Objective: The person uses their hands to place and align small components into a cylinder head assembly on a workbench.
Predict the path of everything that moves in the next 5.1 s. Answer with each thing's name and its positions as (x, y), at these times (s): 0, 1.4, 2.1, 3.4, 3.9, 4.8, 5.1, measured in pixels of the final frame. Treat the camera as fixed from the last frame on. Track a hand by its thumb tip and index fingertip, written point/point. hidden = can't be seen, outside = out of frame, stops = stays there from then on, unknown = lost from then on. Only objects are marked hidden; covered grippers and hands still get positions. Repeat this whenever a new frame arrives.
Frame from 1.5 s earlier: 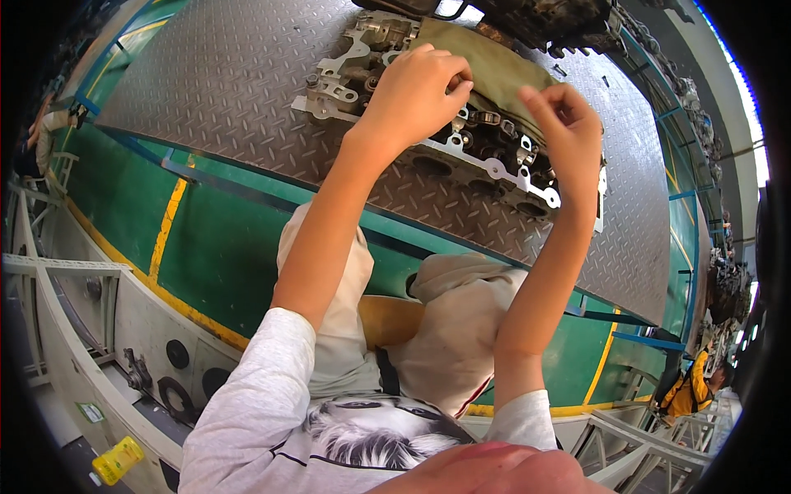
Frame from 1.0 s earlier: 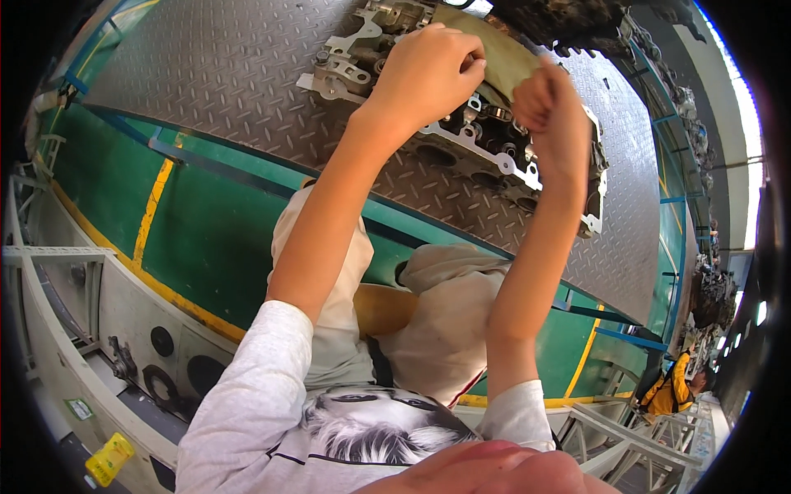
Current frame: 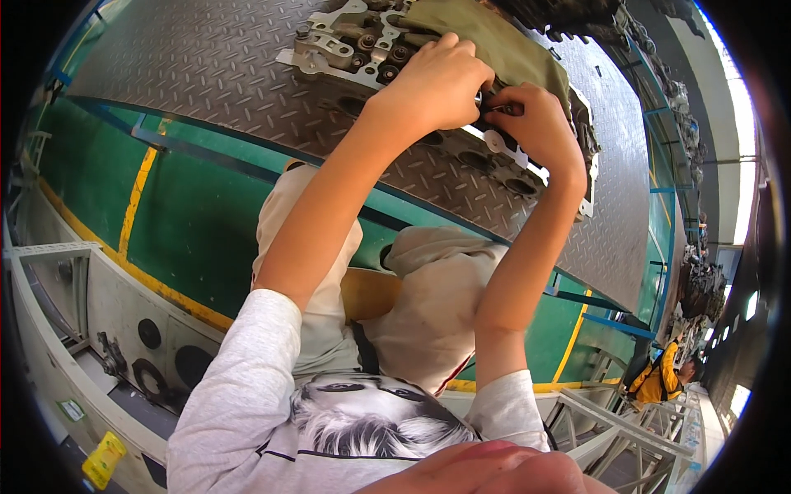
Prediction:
left hand: (466, 103)/(481, 87) (472, 102)/(475, 88) (481, 92)/(481, 75) (492, 103)/(491, 83) (489, 101)/(489, 87) (460, 98)/(474, 88) (458, 97)/(474, 88)
right hand: (491, 122)/(492, 107) (503, 111)/(511, 90) (503, 112)/(508, 89) (502, 115)/(505, 97) (507, 115)/(509, 98) (489, 126)/(489, 104) (494, 118)/(496, 100)

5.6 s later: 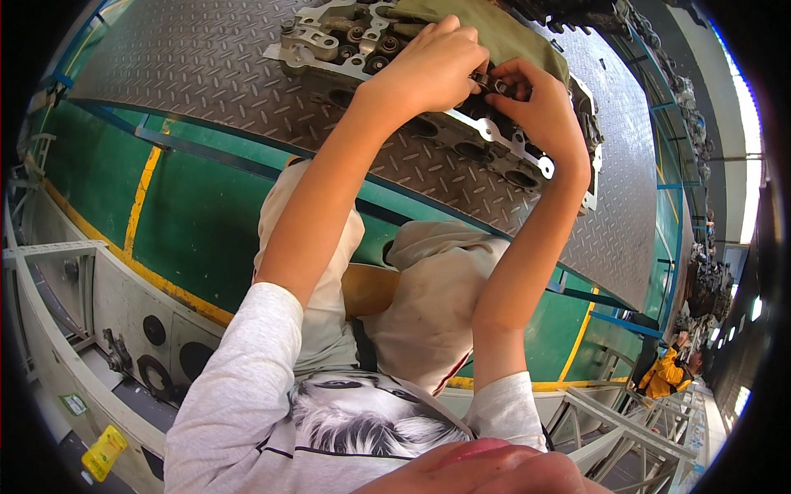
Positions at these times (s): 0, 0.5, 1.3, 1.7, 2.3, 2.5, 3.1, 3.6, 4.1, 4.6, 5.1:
left hand: (470, 87)/(472, 71) (471, 86)/(472, 69) (475, 83)/(480, 68) (478, 86)/(476, 70) (481, 84)/(479, 70) (482, 83)/(482, 71) (483, 78)/(485, 64) (479, 82)/(479, 67) (473, 82)/(483, 63) (483, 69)/(480, 60) (483, 69)/(475, 51)
right hand: (491, 99)/(497, 76) (492, 102)/(497, 82) (494, 102)/(497, 81) (496, 102)/(499, 81) (499, 103)/(502, 83) (495, 101)/(501, 82) (532, 101)/(538, 85) (510, 103)/(513, 89) (502, 105)/(507, 87) (518, 100)/(523, 85) (509, 88)/(514, 80)

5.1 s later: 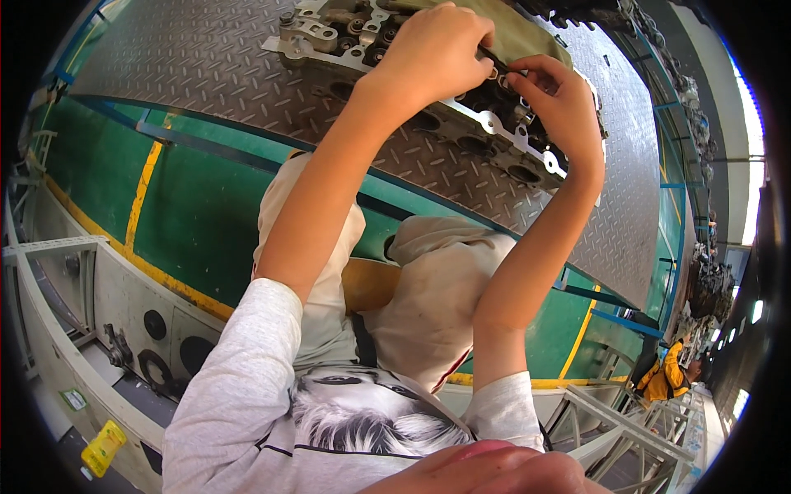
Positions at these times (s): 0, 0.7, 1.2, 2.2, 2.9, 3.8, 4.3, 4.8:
left hand: (487, 62)/(479, 44) (488, 57)/(463, 51) (492, 71)/(463, 62) (488, 68)/(465, 57) (484, 72)/(477, 59) (484, 62)/(477, 49) stops
right hand: (513, 82)/(518, 75) (524, 85)/(529, 83) (516, 86)/(524, 91) (518, 91)/(524, 87) (516, 89)/(522, 88) (520, 82)/(531, 89) (518, 80)/(540, 97) (510, 85)/(530, 99)

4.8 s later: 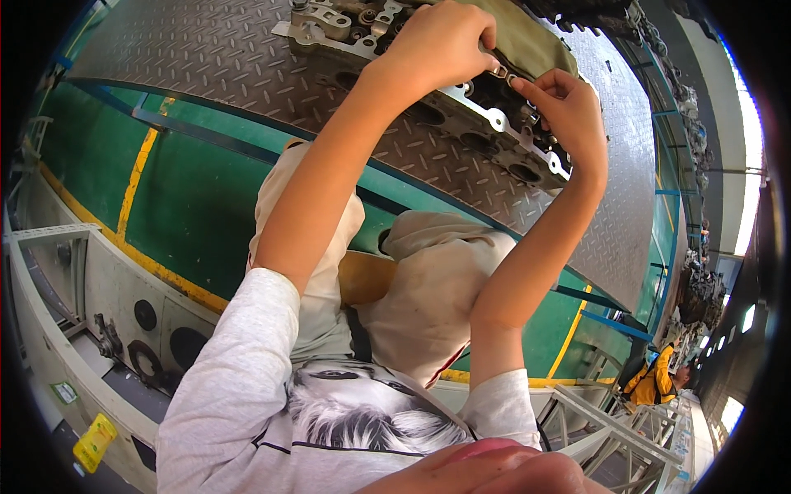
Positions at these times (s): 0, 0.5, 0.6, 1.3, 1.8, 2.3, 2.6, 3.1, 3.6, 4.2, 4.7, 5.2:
small metal rocker arm: (513, 80) (515, 83) (512, 81) (508, 88) (509, 85) (505, 89) (505, 95) (505, 94) (508, 92) (510, 86) stops
left hand: (496, 61)/(480, 49) (496, 58)/(479, 43) (497, 60)/(481, 46) (494, 78)/(475, 55) (491, 74)/(471, 54) (489, 73)/(470, 56) (483, 76)/(479, 63) (465, 83)/(479, 71) (464, 77)/(478, 70) (489, 68)/(481, 53) (486, 72)/(485, 55) (486, 75)/(486, 58)
right hand: (515, 85)/(534, 99) (522, 81)/(539, 96) (517, 81)/(534, 94) (515, 87)/(532, 116) (515, 82)/(528, 113) (513, 87)/(520, 109) (513, 97)/(518, 94) (494, 104)/(498, 89) (492, 106)/(502, 90) (495, 92)/(513, 83) (500, 94)/(514, 79) (500, 97)/(508, 75)

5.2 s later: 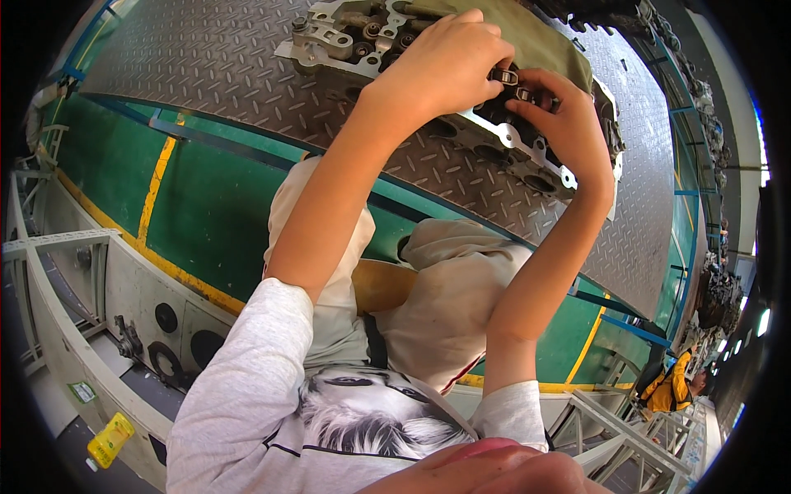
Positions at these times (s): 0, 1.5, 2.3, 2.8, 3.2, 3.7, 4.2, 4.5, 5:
small metal rocker arm: (524, 94) (522, 92) (517, 97) (513, 92) (518, 79) (521, 87) (521, 89) (538, 91) (544, 96)
left hand: (498, 85)/(496, 66) (505, 77)/(504, 52) (473, 84)/(492, 77) (483, 87)/(497, 71) (492, 78)/(500, 62) (489, 81)/(502, 58) (492, 82)/(492, 64) (487, 74)/(479, 56) (502, 77)/(502, 54)
right hand: (512, 107)/(520, 82) (526, 91)/(530, 83) (506, 107)/(506, 87) (506, 106)/(504, 84) (508, 84)/(518, 78) (517, 102)/(519, 75) (521, 96)/(518, 74) (535, 92)/(547, 83) (533, 99)/(549, 85)

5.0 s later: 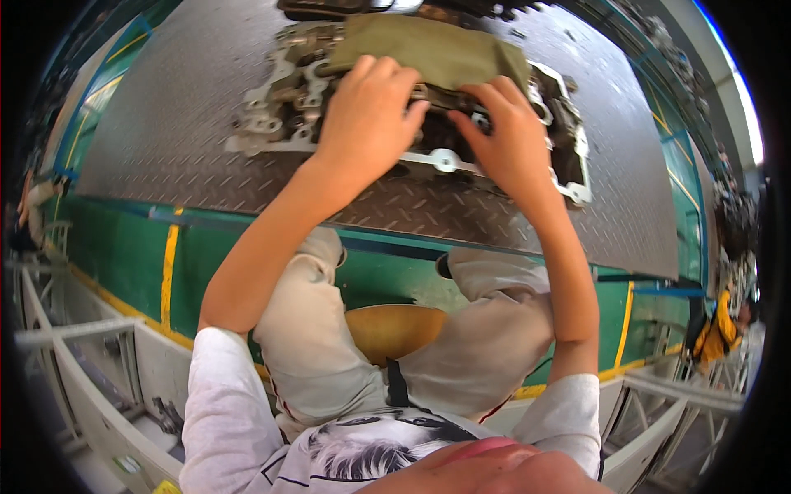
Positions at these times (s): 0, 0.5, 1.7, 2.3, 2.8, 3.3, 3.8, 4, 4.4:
small metal rocker arm: (419, 93) (400, 108) (429, 107) hidden hidden (424, 109) (421, 115) stops
small metal rocker arm: (466, 106) (416, 111) (459, 112) (458, 117) (450, 111) (445, 113) stops
left hand: (420, 105)/(411, 84) (406, 114)/(409, 95) (436, 118)/(433, 99) (440, 128)/(431, 116) (434, 125)/(425, 114) (422, 120)/(423, 101) (422, 128)/(424, 106) stops
right hand: (456, 114)/(466, 93) (428, 122)/(430, 107) (453, 120)/(454, 98) (455, 119)/(450, 103) (455, 116)/(452, 98) (446, 123)/(449, 104) stops

